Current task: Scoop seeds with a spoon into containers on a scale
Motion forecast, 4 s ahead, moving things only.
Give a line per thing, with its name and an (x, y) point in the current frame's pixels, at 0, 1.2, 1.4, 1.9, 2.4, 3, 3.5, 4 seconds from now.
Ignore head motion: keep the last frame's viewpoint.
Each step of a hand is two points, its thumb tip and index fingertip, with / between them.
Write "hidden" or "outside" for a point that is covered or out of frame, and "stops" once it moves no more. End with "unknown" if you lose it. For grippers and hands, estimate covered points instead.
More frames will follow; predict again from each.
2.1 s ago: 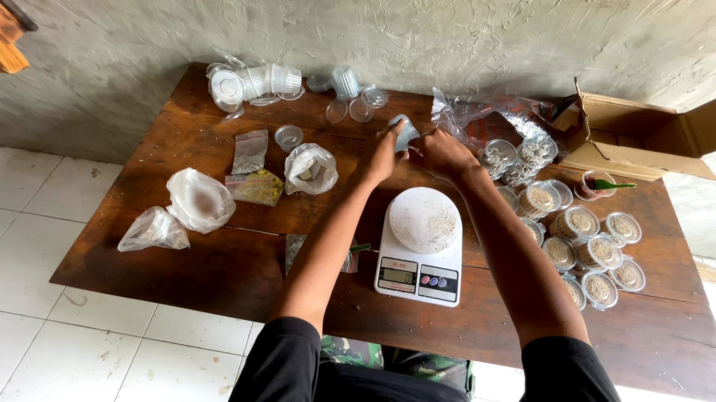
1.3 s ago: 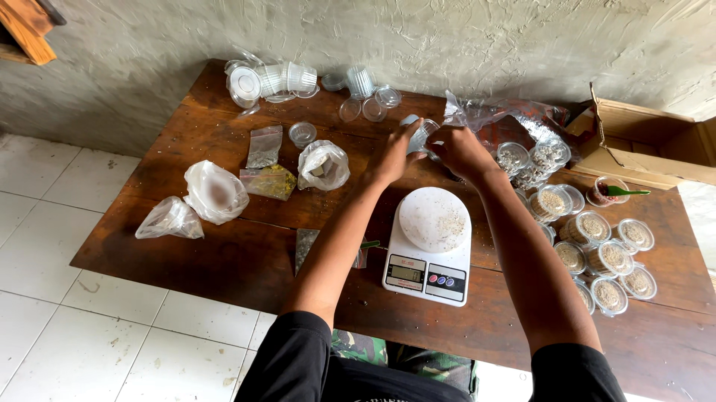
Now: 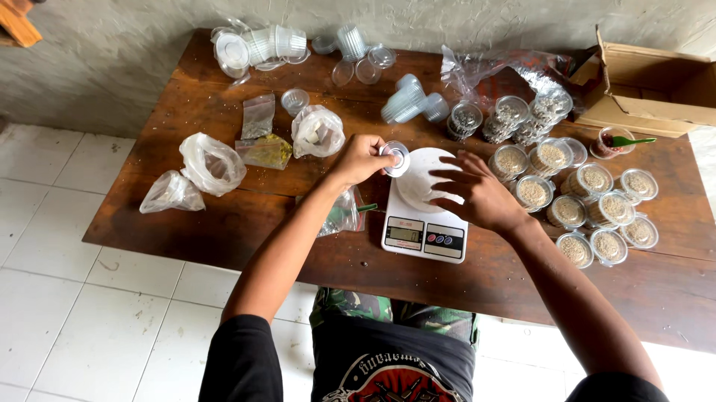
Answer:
round clear plastic lid: (394, 159) (393, 161) (392, 161) (394, 160) (393, 159) (393, 158) (401, 154) (407, 152)
green plastic spoon: (365, 208) hidden hidden (368, 214) (373, 216) (421, 201) (449, 179) (456, 175)
right hand: (432, 202)/(434, 189) (353, 217)/(357, 220) (364, 210)/(369, 219) (387, 209)/(389, 220) (396, 212)/(395, 221) (450, 204)/(449, 212) (476, 182)/(477, 188) (481, 183)/(479, 191)

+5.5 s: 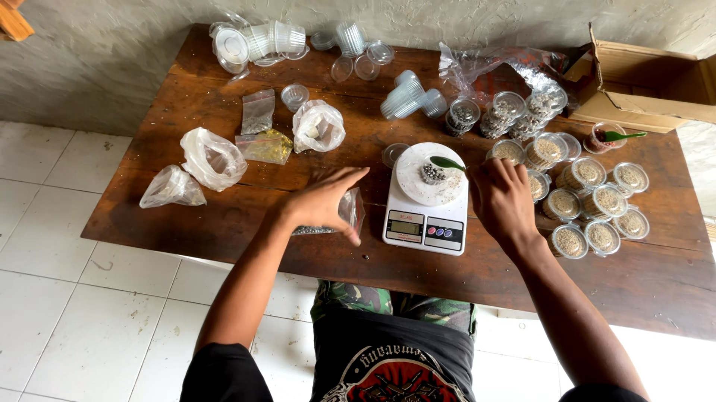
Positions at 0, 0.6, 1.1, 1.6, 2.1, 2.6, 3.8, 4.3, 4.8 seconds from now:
green plastic spoon: (451, 164) (370, 211) hidden hidden hidden (361, 207) (372, 201) (374, 201) (382, 196)
left hand: (362, 247)/(367, 168) (349, 233)/(353, 186) (324, 247)/(314, 184) (331, 229)/(323, 198) (344, 235)/(330, 187) (335, 222)/(327, 187) stops
right hand: (471, 172)/(474, 178) (390, 217)/(389, 216) (357, 213)/(356, 213) (357, 215)/(354, 217) (363, 209)/(363, 215) (372, 199)/(372, 206) (392, 195)/(393, 204) (394, 196)/(394, 204) (406, 191)/(404, 199)

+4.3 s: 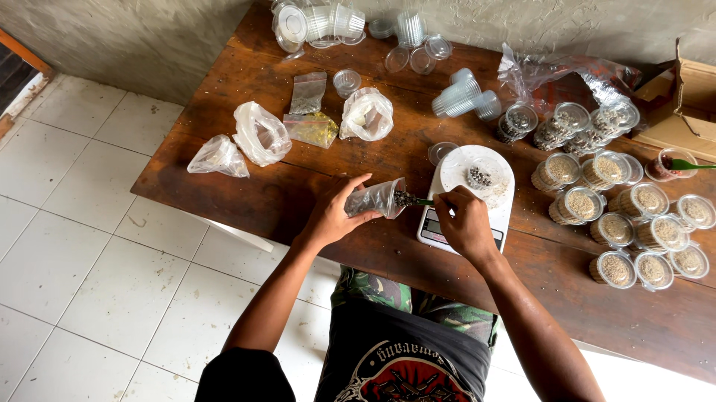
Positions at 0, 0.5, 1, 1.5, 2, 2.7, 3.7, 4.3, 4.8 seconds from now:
green plastic spoon: (415, 200) (425, 196) (490, 176) (504, 172) (510, 167) (445, 195) hidden (398, 199) (407, 195)
left hand: (378, 216)/(370, 177) (377, 216)/(369, 176) (376, 216)/(369, 176) (379, 214)/(370, 176) (379, 217)/(370, 177) (378, 219)/(371, 180) (371, 231)/(365, 173) (366, 214)/(356, 171) (366, 212)/(356, 171)
right hand: (438, 198)/(435, 206) (451, 195)/(448, 203) (518, 178)/(514, 184) (531, 176)/(528, 181) (534, 179)/(531, 188) (472, 197)/(473, 201) (388, 212)/(388, 217) (406, 196)/(406, 200) (424, 190)/(424, 195)

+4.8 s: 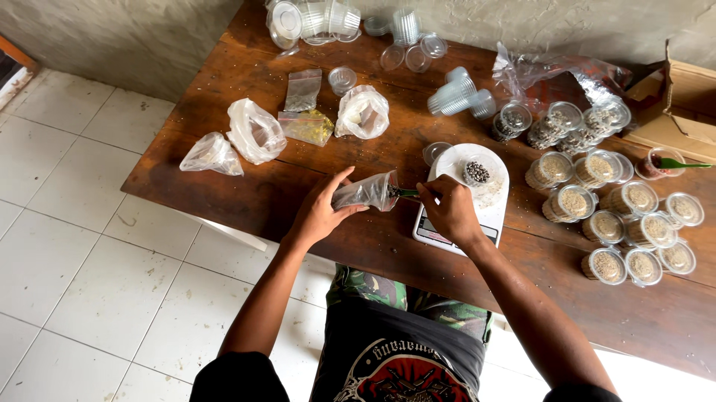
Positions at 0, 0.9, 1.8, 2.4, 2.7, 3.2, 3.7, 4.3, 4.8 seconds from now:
green plastic spoon: (404, 192) (416, 187) (500, 169) (510, 156) (505, 154) (419, 189) hidden hidden (391, 195)
right hand: (421, 187)/(421, 192) (438, 183)/(438, 190) (531, 171)/(527, 175) (534, 170)/(532, 176) (532, 168)/(530, 173) (442, 190)/(444, 191) (398, 196)/(401, 199) (397, 200)/(399, 200) (405, 190)/(405, 191)

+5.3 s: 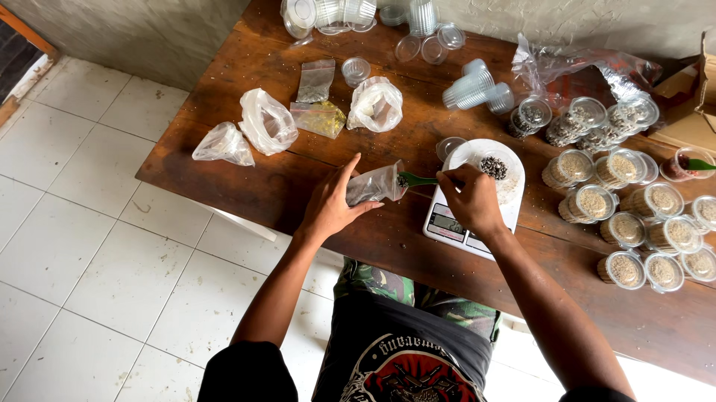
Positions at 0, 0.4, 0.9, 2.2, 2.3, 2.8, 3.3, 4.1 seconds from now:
green plastic spoon: (417, 180) (435, 175) (514, 161) (466, 178) (442, 185) (392, 184) (496, 158) (517, 162)
right hand: (441, 175)/(439, 180) (463, 173)/(462, 176) (545, 164)/(543, 167) (496, 182)/(499, 183) (467, 183)/(468, 184) (414, 190)/(414, 189) (522, 164)/(522, 168) (543, 169)/(546, 171)

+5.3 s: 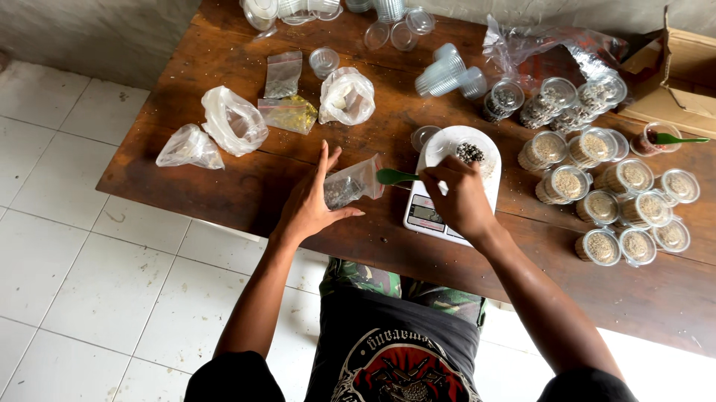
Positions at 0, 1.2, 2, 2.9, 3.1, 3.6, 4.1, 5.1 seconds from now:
green plastic spoon: (397, 176) (364, 187) (400, 174) (375, 186) (386, 182) (406, 173) (488, 147) (402, 172)
right hand: (422, 175)/(423, 176) (382, 181)/(379, 178) (426, 169)/(424, 169) (390, 181)/(392, 180) (397, 175)/(398, 175) (434, 170)/(432, 171) (523, 150)/(520, 152) (428, 170)/(427, 172)

